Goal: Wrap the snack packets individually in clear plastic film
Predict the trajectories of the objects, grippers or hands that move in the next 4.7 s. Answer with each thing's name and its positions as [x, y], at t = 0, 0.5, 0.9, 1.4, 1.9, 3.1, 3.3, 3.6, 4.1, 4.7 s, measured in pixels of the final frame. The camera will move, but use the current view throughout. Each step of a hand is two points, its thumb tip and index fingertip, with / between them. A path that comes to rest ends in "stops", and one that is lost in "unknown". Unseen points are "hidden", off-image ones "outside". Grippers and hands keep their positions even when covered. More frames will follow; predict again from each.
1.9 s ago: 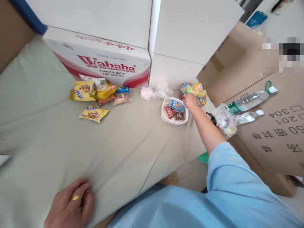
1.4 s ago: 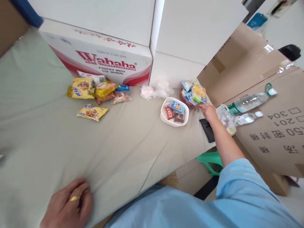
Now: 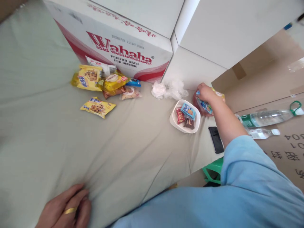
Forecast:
blue biscuit packet: [188, 111] [188, 111] [188, 111] [190, 112] hidden [205, 96] stops
left hand: [89, 198]/[90, 192] [88, 199]/[90, 192] [87, 197]/[90, 191] [81, 198]/[86, 192] [93, 197]/[96, 191] [92, 199]/[96, 194] stops
right hand: [197, 95]/[195, 89] [221, 82]/[221, 81] [221, 91]/[220, 88] [194, 121]/[194, 113] [194, 112]/[193, 109] [221, 97]/[218, 91] [218, 95]/[218, 91] [220, 99]/[220, 94] [201, 120]/[199, 115] [177, 134]/[174, 132]

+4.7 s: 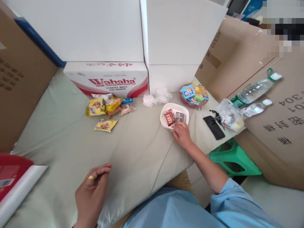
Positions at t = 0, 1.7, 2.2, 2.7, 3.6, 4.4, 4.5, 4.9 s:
bundle of yellow snack sticks: hidden [199, 73] [215, 89] [147, 156] [143, 156] [143, 158] [143, 158] [146, 158]
white snack packet: hidden [196, 80] [200, 91] [138, 152] [131, 152] [133, 151] stops
right hand: [172, 130]/[169, 129] [200, 80]/[200, 76] [215, 101]/[214, 94] [159, 166]/[149, 166] [158, 158]/[155, 157] [165, 152]/[162, 152] [162, 155]/[161, 145] [158, 154]/[160, 152]

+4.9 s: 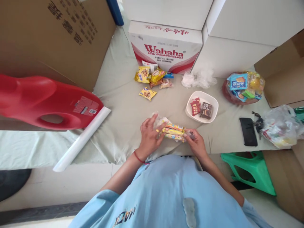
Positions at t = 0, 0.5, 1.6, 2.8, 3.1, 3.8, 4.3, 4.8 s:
bundle of yellow snack sticks: [173, 132] [174, 131] [167, 133] [172, 128] [170, 129] [186, 108] [204, 107] [205, 106]
white snack packet: [164, 123] [167, 122] [163, 124] [166, 119] [167, 120] [177, 130] stops
left hand: [164, 132]/[164, 123] [166, 125]/[167, 123] [161, 134]/[155, 126] [169, 141]/[174, 132] [171, 140]/[174, 131] [189, 103]/[183, 100] [203, 102]/[203, 94] [142, 112]/[143, 112]
right hand: [184, 134]/[184, 132] [193, 133]/[191, 134] [171, 143]/[170, 131] [179, 138]/[169, 132] [177, 137]/[167, 131] [202, 130]/[198, 125] [220, 143]/[216, 141] [191, 141]/[189, 130]

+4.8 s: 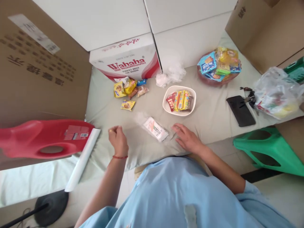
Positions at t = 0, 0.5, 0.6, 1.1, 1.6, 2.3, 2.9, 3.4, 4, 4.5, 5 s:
white square bowl: [179, 101] [179, 101] [179, 101] [179, 101] [179, 101] [179, 101] [179, 101] [178, 99] [194, 93] [192, 95] [192, 95]
white snack packet: [155, 129] [157, 130] [158, 131] [157, 132] [149, 132] [169, 101] [180, 93] stops
clear plastic film cover: [171, 79] [171, 79] [171, 79] [171, 79] [171, 79] [171, 79] [171, 79] [171, 79] [171, 79] [166, 80] [163, 121]
left hand: [120, 124]/[124, 124] [151, 120]/[153, 117] [155, 127]/[157, 125] [162, 146]/[160, 129] [149, 133]/[154, 127] [157, 117]/[158, 113] [172, 133]/[180, 126] [153, 128]/[153, 126] [142, 139]/[143, 133] [138, 140]/[141, 137] [154, 121]/[156, 120]
right hand: [177, 139]/[170, 128] [160, 140]/[157, 142] [160, 135]/[157, 135] [158, 131]/[160, 129] [153, 135]/[148, 128] [172, 93]/[175, 88] [230, 73]/[220, 73] [180, 116]/[180, 110] [199, 103]/[194, 102] [170, 79]/[169, 80] [162, 122]/[165, 123]

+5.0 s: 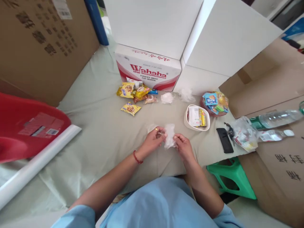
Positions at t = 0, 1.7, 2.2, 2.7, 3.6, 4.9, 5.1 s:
white square bowl: [197, 118] [197, 118] [187, 111] [190, 101] stops
clear plastic film cover: [169, 136] [165, 136] [165, 133] [162, 127] [167, 131] [173, 135] [175, 130]
crumpled clear plastic film: [186, 95] [166, 92] [171, 93] stops
left hand: [168, 134]/[165, 133] [162, 132]/[160, 131] [163, 128]/[159, 129] [160, 127]/[157, 126] [158, 126]/[155, 127] [156, 125]/[154, 126] [154, 123]/[150, 124]
right hand: [173, 136]/[172, 138] [166, 98]/[171, 87] [186, 122]/[186, 119] [182, 121]/[180, 117] [186, 136]/[187, 136] [189, 135]/[190, 138] [199, 137]/[199, 140]

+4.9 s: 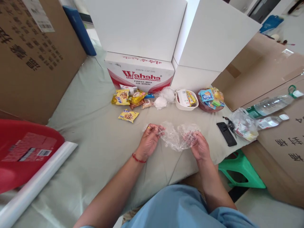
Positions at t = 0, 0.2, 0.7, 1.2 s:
clear plastic film cover: [177, 136] [178, 131] [180, 139] [168, 141]
left hand: [159, 128]/[156, 130] [156, 126]/[152, 128] [163, 134]/[156, 137] [169, 147]/[161, 141]
right hand: [193, 134]/[194, 136] [202, 134]/[203, 137] [188, 148]/[192, 137] [178, 143]/[176, 147]

